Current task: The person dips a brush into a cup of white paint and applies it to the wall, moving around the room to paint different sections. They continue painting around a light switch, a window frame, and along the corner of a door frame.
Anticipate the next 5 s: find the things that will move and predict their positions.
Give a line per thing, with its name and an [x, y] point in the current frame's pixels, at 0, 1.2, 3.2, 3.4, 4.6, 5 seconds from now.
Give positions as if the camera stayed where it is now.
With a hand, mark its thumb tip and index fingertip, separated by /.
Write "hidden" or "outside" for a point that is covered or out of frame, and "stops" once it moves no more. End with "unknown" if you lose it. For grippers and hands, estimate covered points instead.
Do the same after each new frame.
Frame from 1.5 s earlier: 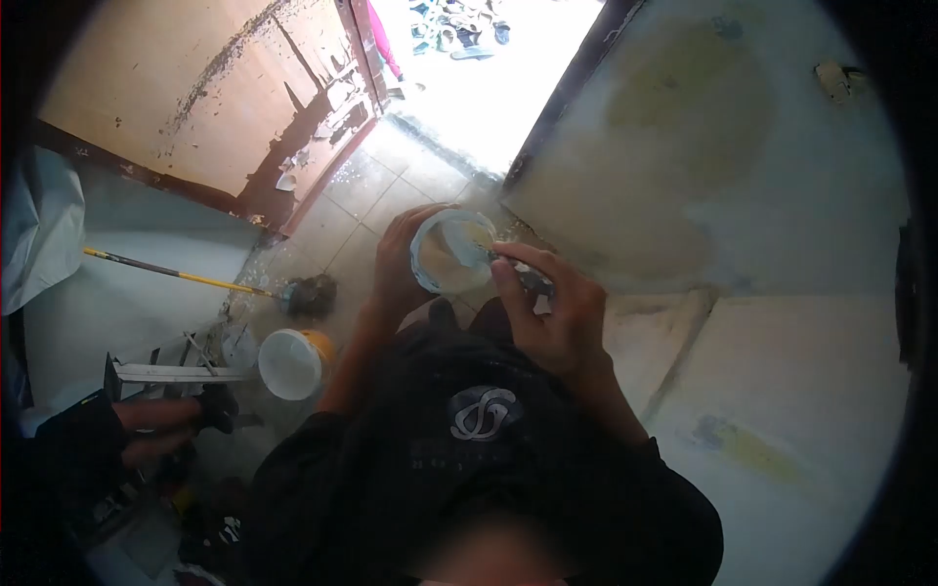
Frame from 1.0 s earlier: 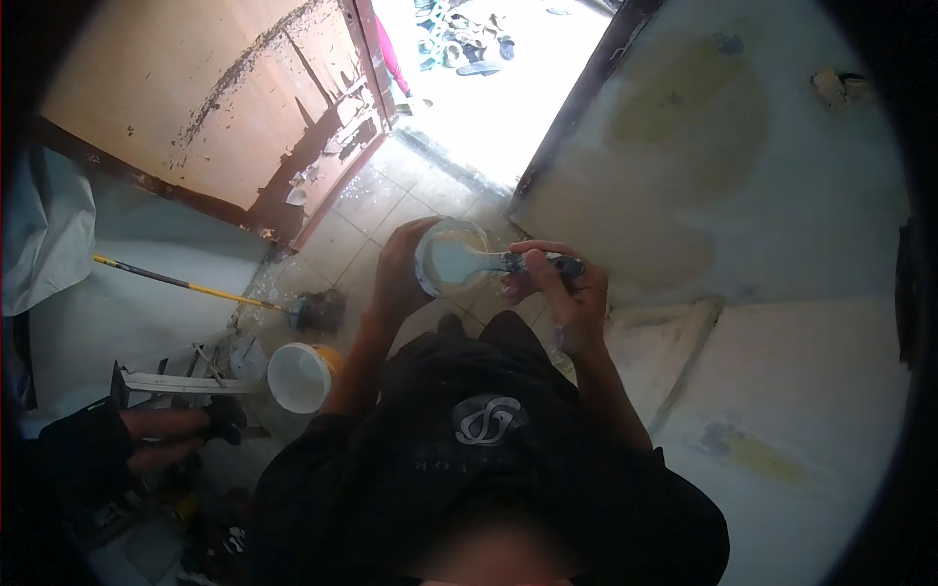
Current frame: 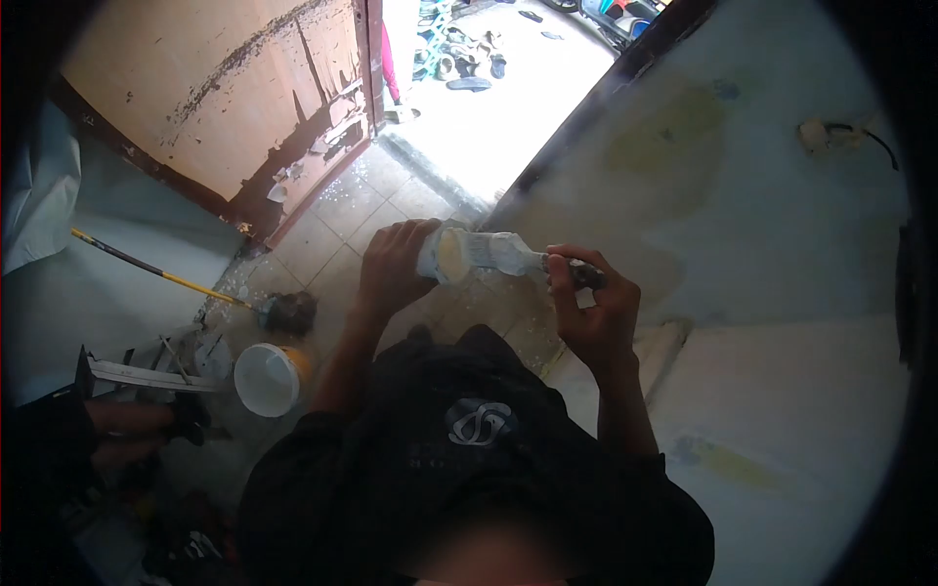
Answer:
small plastic paint cup: [447, 252] [606, 258] hidden [641, 241] [634, 230] [634, 240]
left hand: [437, 267]/[436, 219] [611, 284]/[610, 231] unknown

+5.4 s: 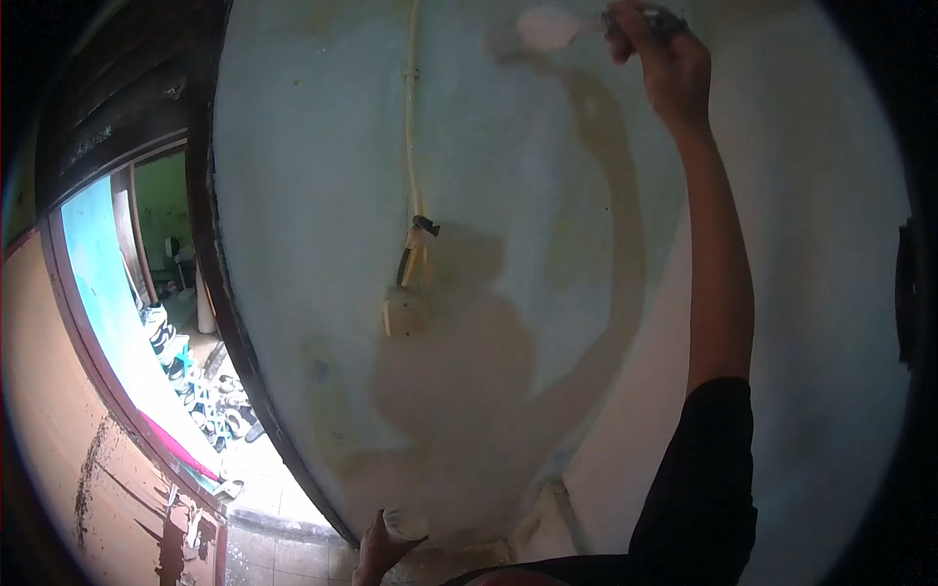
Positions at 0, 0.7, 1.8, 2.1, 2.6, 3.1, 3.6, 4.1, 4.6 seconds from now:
small plastic paint cup: [405, 524] [411, 529] outside outside outside outside outside outside outside
paintbrush with dark handle: [583, 25] [618, 48] [438, 477] [377, 582] outside outside outside outside outside
left hand: [426, 536]/[385, 505] [433, 539]/[398, 513] outside/[372, 584] outside outside outside outside outside outside
right hand: [624, 13]/[609, 13] [638, 51]/[638, 42] [474, 442]/[463, 444] [371, 559]/[368, 563] outside outside outside outside unknown

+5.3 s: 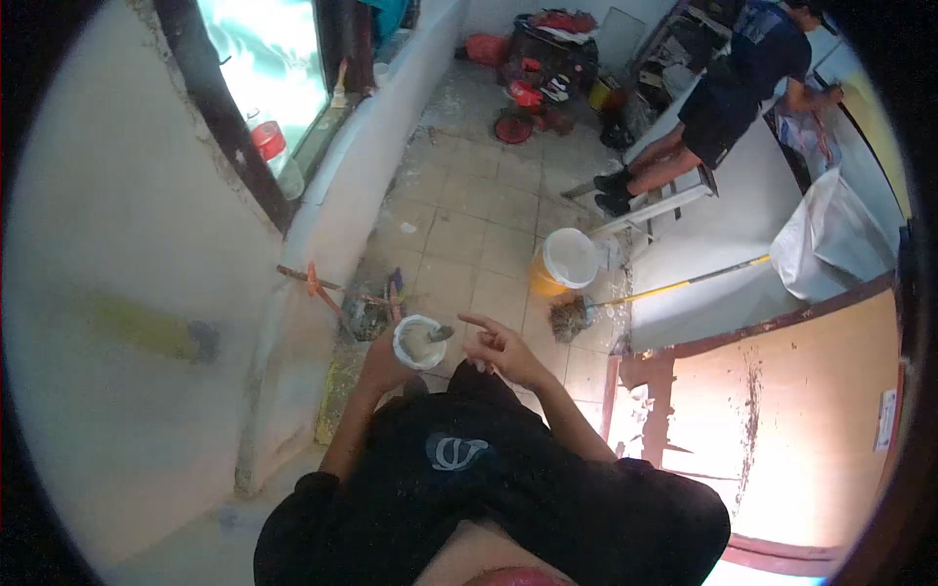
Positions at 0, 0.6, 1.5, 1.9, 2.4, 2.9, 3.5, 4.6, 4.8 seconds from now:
small plastic paint cup: [419, 341] [439, 352] [403, 361] [446, 352] [442, 355] [439, 354] [440, 350] [424, 344] [435, 345]
paintbrush with dark handle: [435, 335] [464, 351] [412, 354] [468, 357] [466, 356] [471, 351] [478, 355] [510, 340] [500, 346]
left hand: [433, 355]/[415, 319] [451, 364]/[439, 329] [427, 374]/[399, 337] [450, 357]/[442, 323] [452, 360]/[438, 325] [441, 364]/[427, 327] [437, 360]/[428, 322] [430, 356]/[419, 318] [441, 356]/[431, 317]
right hand: [467, 340]/[461, 313] [451, 353]/[448, 337] [436, 271]/[423, 247] [452, 364]/[455, 340] [463, 360]/[462, 345] [478, 339]/[470, 337] [485, 351]/[487, 344] [520, 336]/[517, 332] [511, 339]/[506, 335]

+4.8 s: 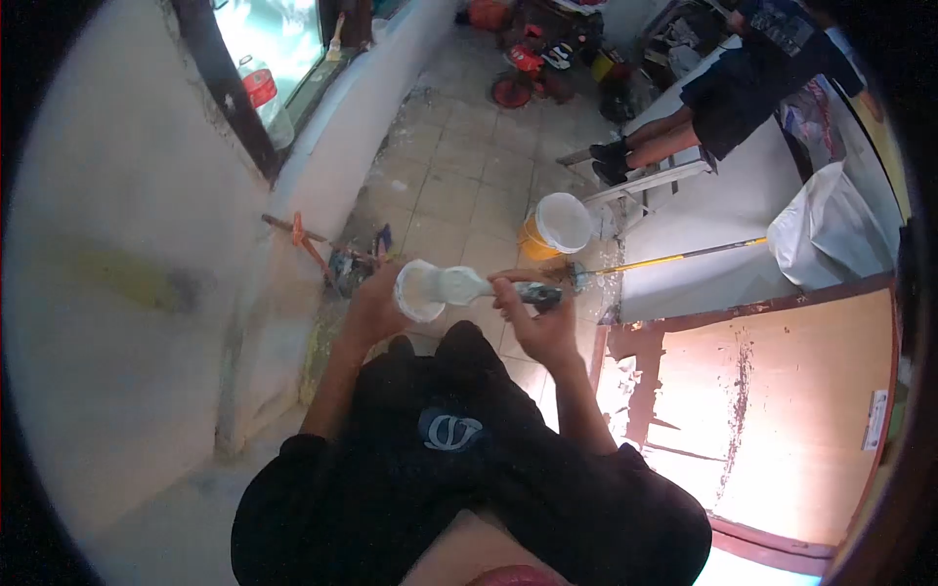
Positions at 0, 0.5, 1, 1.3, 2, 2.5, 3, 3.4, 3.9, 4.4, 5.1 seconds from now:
small plastic paint cup: [419, 292] [439, 300] [445, 302] [445, 303] [435, 295] [431, 287] [419, 282] [421, 279] [411, 279] [408, 271] [409, 254]
paintbrush with dark handle: [488, 289] [488, 301] [496, 307] [498, 305] [511, 296] [499, 287] [511, 278] [493, 278] [499, 270] [504, 265] [488, 237]
left hand: [426, 303]/[417, 261] [453, 317]/[448, 277] [458, 319]/[452, 283] [456, 319]/[453, 284] [445, 311]/[438, 275] [445, 304]/[437, 267] [432, 297]/[424, 260] [433, 295]/[426, 259] [422, 290]/[415, 256] [411, 283]/[400, 247] [414, 269]/[401, 230]
right hand: [500, 281]/[495, 278] [487, 296]/[484, 289] [499, 306]/[491, 290] [503, 306]/[496, 293] [523, 293]/[519, 284] [514, 280]/[508, 274] [525, 268]/[520, 267] [509, 267]/[503, 268] [519, 259]/[509, 258] [523, 258]/[517, 256] [507, 230]/[500, 229]

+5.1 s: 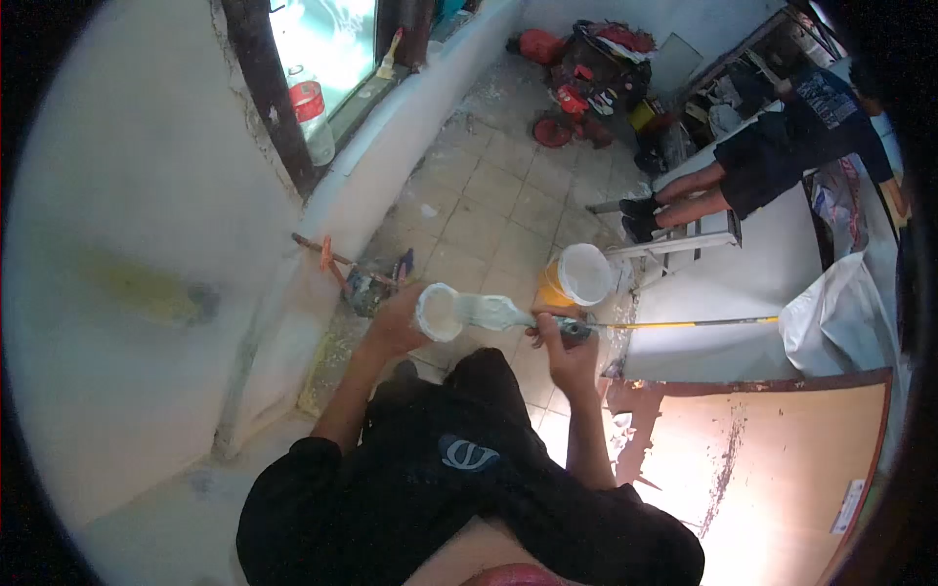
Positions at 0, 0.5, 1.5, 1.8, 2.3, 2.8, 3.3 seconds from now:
small plastic paint cup: [440, 312] [516, 263] [605, 199] [584, 187] [477, 163] [394, 176] [358, 156]
paintbrush with dark handle: [523, 318] [577, 255] [649, 202] [639, 182] [557, 43] hidden hidden
left hand: [443, 328]/[436, 286] [513, 277]/[508, 242] [614, 215]/[602, 181] [600, 203]/[577, 171] [511, 170]/[457, 157] [427, 173]/[376, 169] [383, 140]/[333, 152]
right hand: [542, 316]/[535, 311] [588, 250]/[579, 250] [659, 196]/[651, 199] [651, 175]/[642, 178] [579, 31]/[561, 32] unknown

